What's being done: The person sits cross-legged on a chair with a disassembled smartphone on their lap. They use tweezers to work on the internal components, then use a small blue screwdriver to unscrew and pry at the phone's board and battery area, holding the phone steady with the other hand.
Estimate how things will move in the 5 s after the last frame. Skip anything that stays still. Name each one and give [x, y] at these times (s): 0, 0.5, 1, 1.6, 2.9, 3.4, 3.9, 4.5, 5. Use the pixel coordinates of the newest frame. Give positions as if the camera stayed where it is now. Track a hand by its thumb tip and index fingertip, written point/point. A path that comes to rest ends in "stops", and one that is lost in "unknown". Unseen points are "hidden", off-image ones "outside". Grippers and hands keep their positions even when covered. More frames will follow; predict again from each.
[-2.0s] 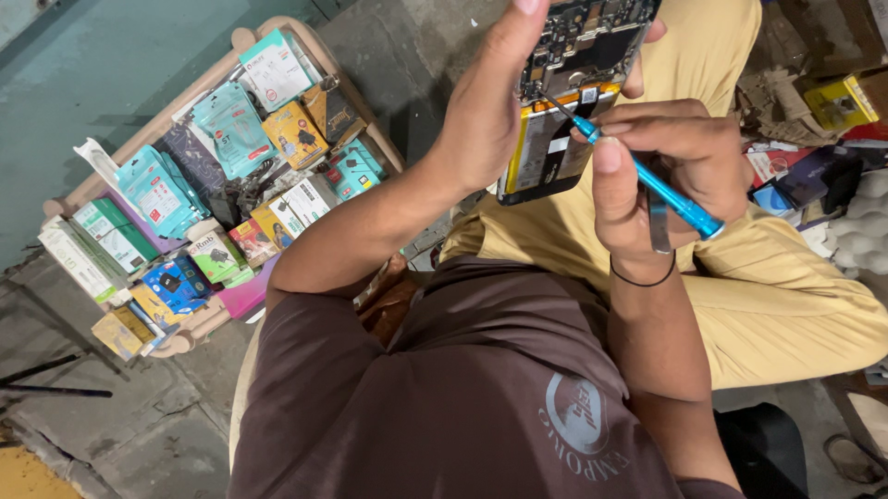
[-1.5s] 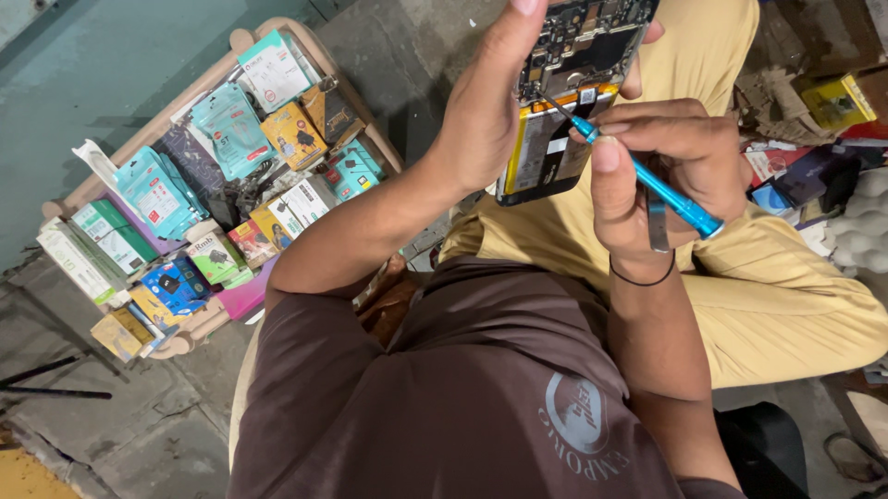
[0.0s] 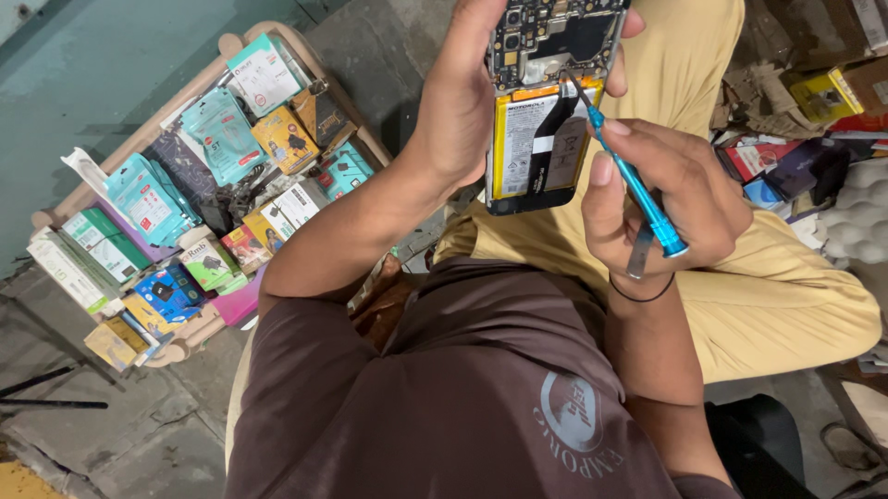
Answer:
small blue screwdriver: [630, 177] [634, 176] [634, 178] [627, 182] [635, 179] [632, 183] [633, 183] [631, 183] [651, 189]
metal tweezers: [641, 247] [645, 245] [646, 247] [639, 250] [647, 248] [642, 250] [643, 251] [641, 250] [660, 254]
right hand: [609, 143]/[618, 124] [611, 141]/[622, 124] [611, 142]/[622, 125] [605, 145]/[617, 128] [610, 141]/[625, 126] [611, 145]/[625, 130] [609, 146]/[623, 131] [608, 142]/[620, 131] [624, 151]/[641, 140]

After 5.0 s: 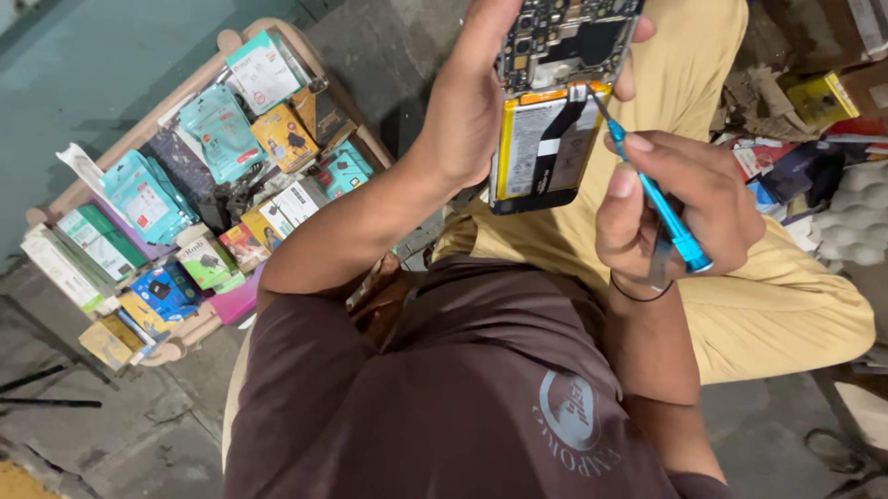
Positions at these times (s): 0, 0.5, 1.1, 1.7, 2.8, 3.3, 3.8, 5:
opened smartphone: [555, 91] [550, 97] [547, 96] [547, 96] [547, 96] [545, 95] [544, 96] [534, 91]
small blue screwdriver: [652, 190] [650, 182] [643, 184] [650, 179] [643, 178] [652, 175] [651, 172] [644, 151]
metal tweezers: [660, 255] [660, 246] [650, 246] [656, 241] [647, 242] [653, 238] [653, 235] [641, 216]
left hand: outside/[612, 24] outside/[612, 35] outside/[599, 29] outside/[600, 33] outside/[607, 40] outside/[595, 32] outside/[599, 36] outside/[587, 16]
right hand: [626, 153]/[643, 141] [628, 147]/[643, 136] [622, 149]/[636, 136] [628, 144]/[644, 132] [621, 142]/[639, 130] [629, 140]/[649, 126] [628, 135]/[646, 120] [620, 115]/[641, 96]

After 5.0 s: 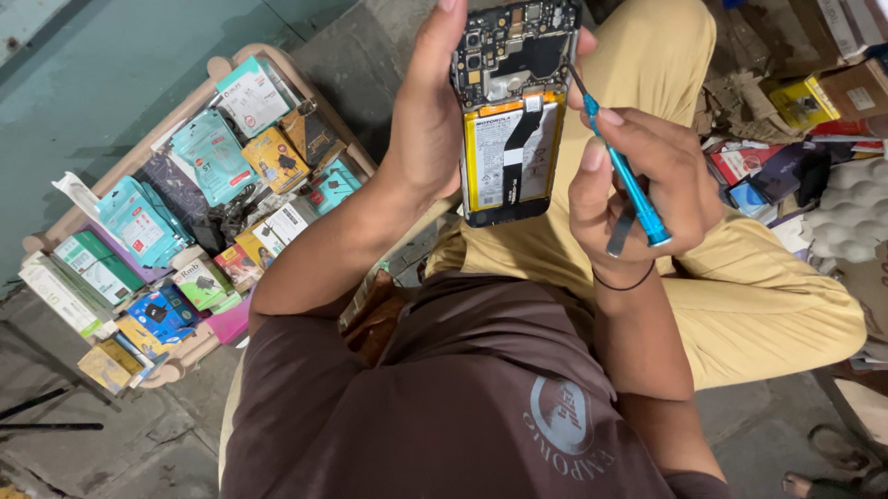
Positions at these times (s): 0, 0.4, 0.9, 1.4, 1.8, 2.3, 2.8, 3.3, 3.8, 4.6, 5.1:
opened smartphone: [513, 112] [508, 101] [500, 87] [501, 84] [502, 85] [505, 88] [503, 76] [508, 77] stops
small blue screwdriver: [622, 168] [610, 159] [597, 144] [594, 141] [594, 142] [620, 142] [506, 159] stops
metal tweezers: [622, 231] [610, 222] [596, 204] [591, 200] [590, 200] [629, 199] [512, 223] stops
left hand: outside/[560, 39] outside/[554, 30] outside/[545, 22] outside/[542, 17] outside/[545, 15] outside/[549, 8] outside/[540, 7] outside/[546, 4] outside/[547, 9] outside/[553, 18] outside/[551, 19]
right hand: [596, 133]/[617, 115] [590, 126]/[607, 109] [576, 110]/[590, 95] [574, 109]/[588, 90] [575, 110]/[588, 91] [592, 111]/[609, 93] [486, 133]/[487, 115] [491, 133]/[490, 114] stops

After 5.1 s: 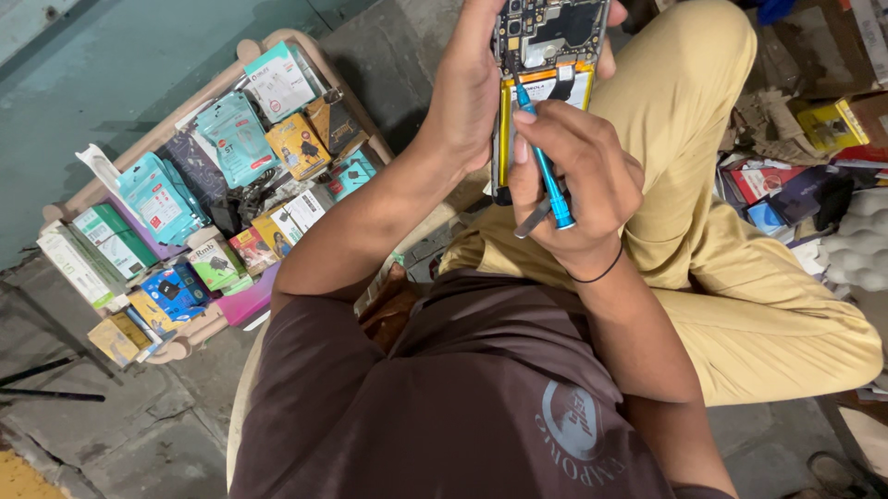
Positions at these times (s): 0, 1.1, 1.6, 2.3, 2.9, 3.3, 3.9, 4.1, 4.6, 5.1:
opened smartphone: [547, 80] [567, 116] stops
small blue screwdriver: [541, 157] [604, 206] [602, 200] stops
metal tweezers: [533, 220] [612, 267] [610, 263] stops
left hand: outside/[591, 22] [510, 12]/[615, 49] [510, 11]/[612, 44] [510, 8]/[611, 41] [507, 8]/[613, 41] [508, 6]/[613, 38] stops
right hand: [527, 132]/[527, 115] [576, 184]/[598, 154] [575, 177]/[593, 150] [572, 177]/[591, 153] stops

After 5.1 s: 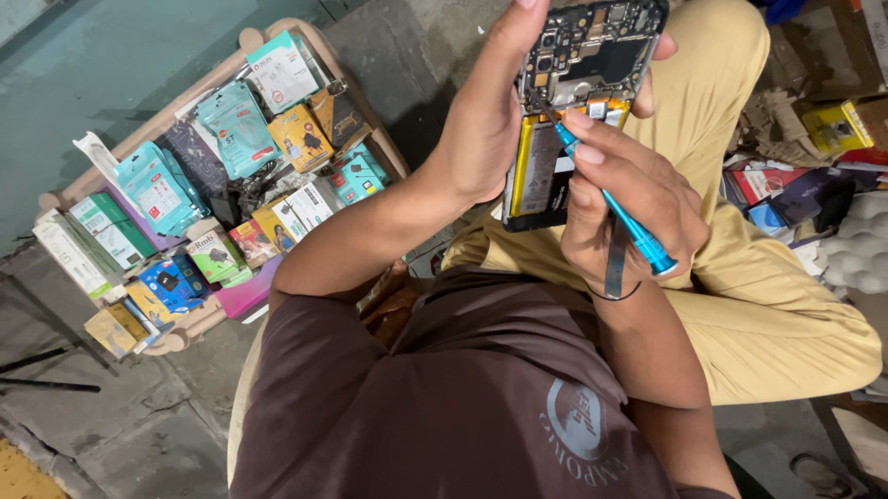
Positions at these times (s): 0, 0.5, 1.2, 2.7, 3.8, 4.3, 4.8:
small blue screwdriver: [608, 197] [605, 197] [608, 198] [625, 185] [676, 81] [671, 97] [672, 99]
metal tweezers: [615, 258] [612, 256] [616, 258] [638, 242] [722, 129] [721, 147] [720, 151]
right hand: [578, 173]/[598, 149] [574, 175]/[594, 150] [577, 175]/[597, 151] [592, 162]/[610, 137] [658, 72]/[638, 73] [654, 88]/[641, 88] [657, 97]/[647, 88]

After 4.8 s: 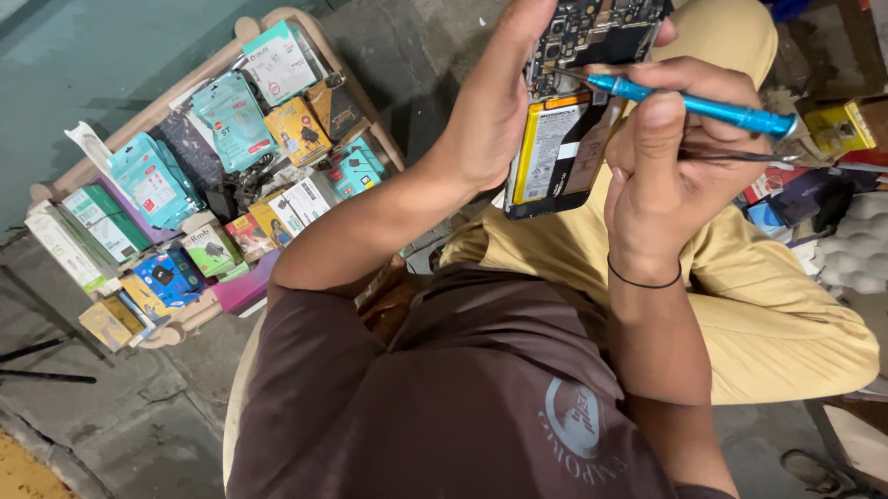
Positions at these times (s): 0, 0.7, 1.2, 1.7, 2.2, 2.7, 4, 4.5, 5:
small blue screwdriver: [677, 101] [671, 111] [673, 109] [670, 111] [653, 152] [652, 152] [646, 150] stops
metal tweezers: [724, 155] [715, 164] [717, 163] [714, 163] [679, 213] [678, 213] [669, 205] stops
right hand: [662, 99]/[651, 88] [652, 108]/[644, 96] [650, 107]/[644, 97] [645, 106]/[642, 97] [621, 140]/[633, 115] [619, 139]/[633, 116] [613, 131]/[625, 113] stops

